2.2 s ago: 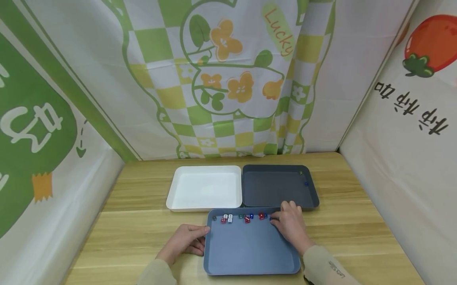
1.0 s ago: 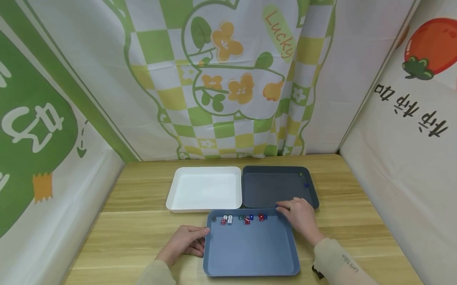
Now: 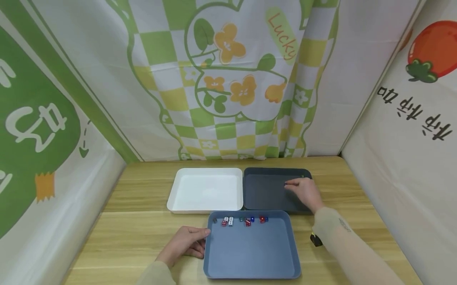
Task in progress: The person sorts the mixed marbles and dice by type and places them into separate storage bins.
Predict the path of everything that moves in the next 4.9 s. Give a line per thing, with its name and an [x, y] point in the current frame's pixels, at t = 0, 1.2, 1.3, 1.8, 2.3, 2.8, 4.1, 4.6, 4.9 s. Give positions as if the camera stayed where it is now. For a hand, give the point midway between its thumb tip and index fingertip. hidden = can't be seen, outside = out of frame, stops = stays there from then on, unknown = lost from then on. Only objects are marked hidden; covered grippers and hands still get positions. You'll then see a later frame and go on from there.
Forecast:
right hand: [278, 183] [281, 188] [281, 188] [279, 190] [279, 189] [280, 189] [279, 182] [276, 189] [273, 195]

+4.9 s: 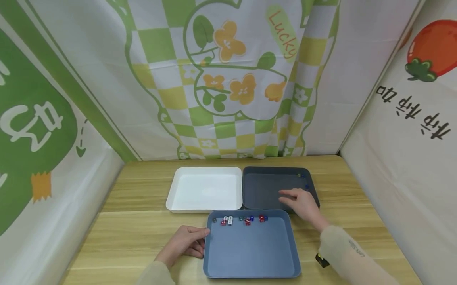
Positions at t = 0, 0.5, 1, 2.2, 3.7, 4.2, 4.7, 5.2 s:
right hand: [272, 194] [267, 204] [265, 208] [260, 216] [258, 222] [258, 222] [259, 220] [265, 210]

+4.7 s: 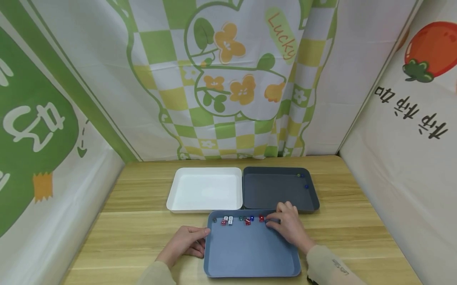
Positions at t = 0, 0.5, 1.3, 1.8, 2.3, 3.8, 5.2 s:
blue glass marble: [266, 220] [271, 210] [276, 192] [281, 190] stops
right hand: [259, 220] [265, 209] [269, 192] [273, 190] stops

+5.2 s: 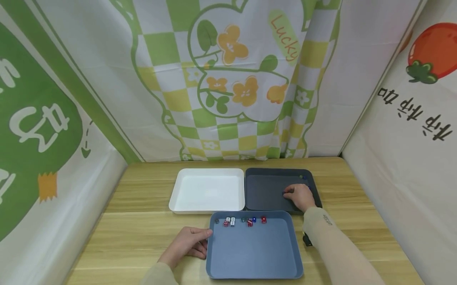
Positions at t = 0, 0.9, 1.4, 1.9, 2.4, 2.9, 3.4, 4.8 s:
right hand: [276, 192] [279, 192] [283, 192] [283, 195] [281, 203] [276, 207] [278, 214] [282, 230]

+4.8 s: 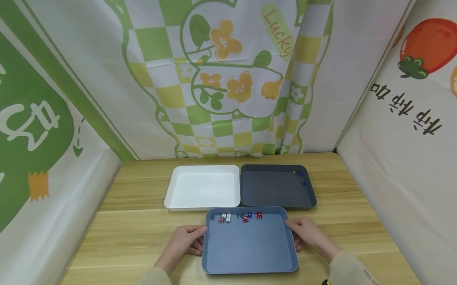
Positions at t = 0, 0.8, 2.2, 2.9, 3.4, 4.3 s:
left hand: [202, 225] [207, 217] [216, 216] [218, 216] [220, 218] [217, 221]

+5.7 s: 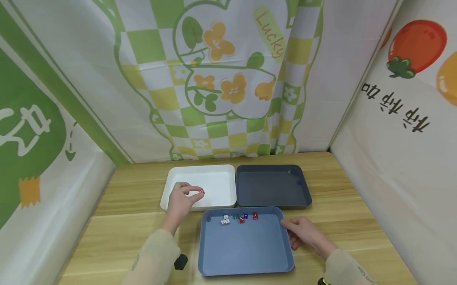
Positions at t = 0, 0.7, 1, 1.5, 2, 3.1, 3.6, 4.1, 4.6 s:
left hand: [198, 191] [196, 183] [196, 182] [199, 184] [198, 188] [198, 194] [197, 191] [194, 189] [203, 195]

